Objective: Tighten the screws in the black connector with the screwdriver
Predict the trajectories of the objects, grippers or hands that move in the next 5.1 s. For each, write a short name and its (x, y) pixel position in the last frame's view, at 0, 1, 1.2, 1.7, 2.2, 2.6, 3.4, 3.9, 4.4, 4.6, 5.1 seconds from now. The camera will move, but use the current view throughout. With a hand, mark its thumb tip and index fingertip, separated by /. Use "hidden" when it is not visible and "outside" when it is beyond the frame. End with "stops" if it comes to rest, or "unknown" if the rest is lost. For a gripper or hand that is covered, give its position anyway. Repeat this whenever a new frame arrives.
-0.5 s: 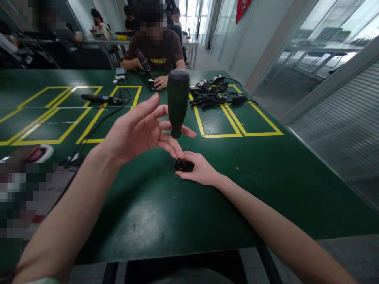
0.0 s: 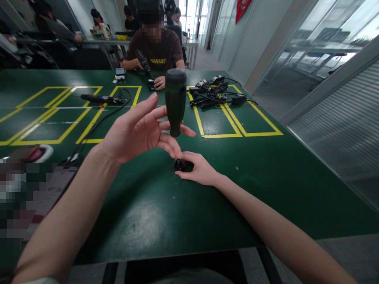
left hand: (162, 94)/(187, 124) (165, 95)/(189, 129) (176, 120)/(185, 128) (183, 128)/(187, 126) (180, 126)/(187, 128) (183, 131)/(186, 127) (173, 124)/(181, 125) (170, 117)/(183, 129) (173, 124)/(187, 130) (173, 125)/(184, 129) (166, 135)/(185, 128)

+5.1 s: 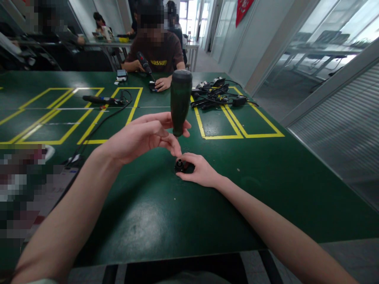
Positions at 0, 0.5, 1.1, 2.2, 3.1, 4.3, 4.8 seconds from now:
left hand: (168, 136)/(187, 129) (168, 137)/(183, 127) (168, 140)/(182, 127) (189, 135)/(192, 130) unknown

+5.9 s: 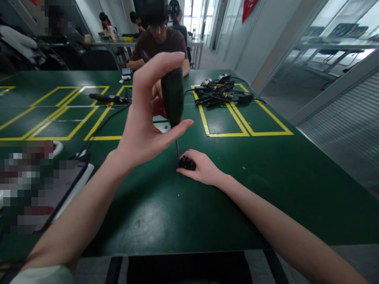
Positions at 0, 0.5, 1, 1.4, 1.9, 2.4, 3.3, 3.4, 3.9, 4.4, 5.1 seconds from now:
green-handled screwdriver: (174, 113) (181, 109) (180, 108) (179, 109) (180, 108) (180, 109) (175, 109) (175, 111) (178, 114) (175, 115) (182, 112)
left hand: (192, 125)/(186, 58) (189, 124)/(198, 41) (189, 126)/(194, 43) (192, 129)/(193, 48) (191, 130)/(188, 48) (190, 134)/(195, 55) (183, 130)/(190, 60) (181, 127)/(193, 58) (192, 133)/(190, 63) (192, 133)/(180, 63) (190, 138)/(197, 58)

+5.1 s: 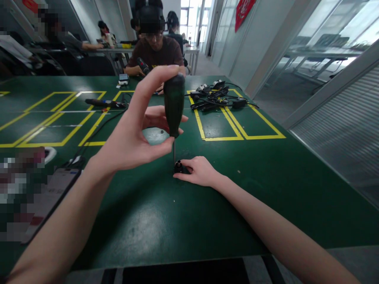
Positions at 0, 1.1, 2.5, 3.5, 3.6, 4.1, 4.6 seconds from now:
left hand: (183, 144)/(186, 70) (178, 146)/(181, 60) (179, 150)/(180, 140) (183, 148)/(173, 138) stops

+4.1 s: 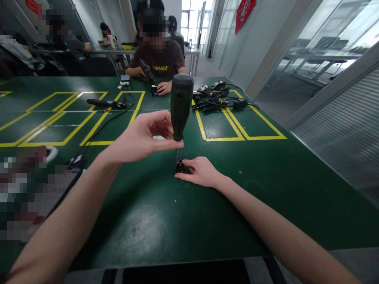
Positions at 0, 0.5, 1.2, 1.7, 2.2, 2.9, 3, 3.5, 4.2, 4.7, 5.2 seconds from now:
green-handled screwdriver: (179, 122) (178, 122) (177, 122) (176, 121) (176, 122) (174, 120) (175, 121) (175, 121) (174, 123) (172, 122) (170, 123)
left hand: (186, 147)/(177, 136) (186, 147)/(177, 136) (189, 148)/(178, 136) (188, 147)/(182, 134) (191, 148)/(180, 134) (189, 146)/(180, 134) (189, 147)/(179, 134) (189, 147)/(180, 137) (192, 148)/(179, 139) stops

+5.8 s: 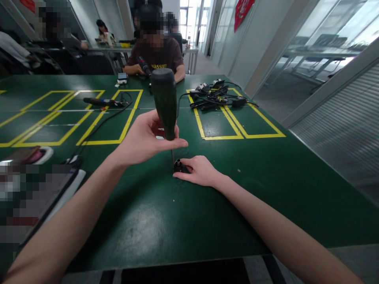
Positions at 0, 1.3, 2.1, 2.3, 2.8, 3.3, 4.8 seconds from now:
green-handled screwdriver: (168, 121) (167, 120) (165, 119) (164, 118) (177, 115) (173, 115) (178, 119)
left hand: (191, 145)/(172, 136) (191, 141)/(173, 137) (195, 136)/(176, 138) (197, 136)/(177, 137) (188, 147)/(185, 137) (180, 146)/(183, 130) (182, 147)/(174, 133)

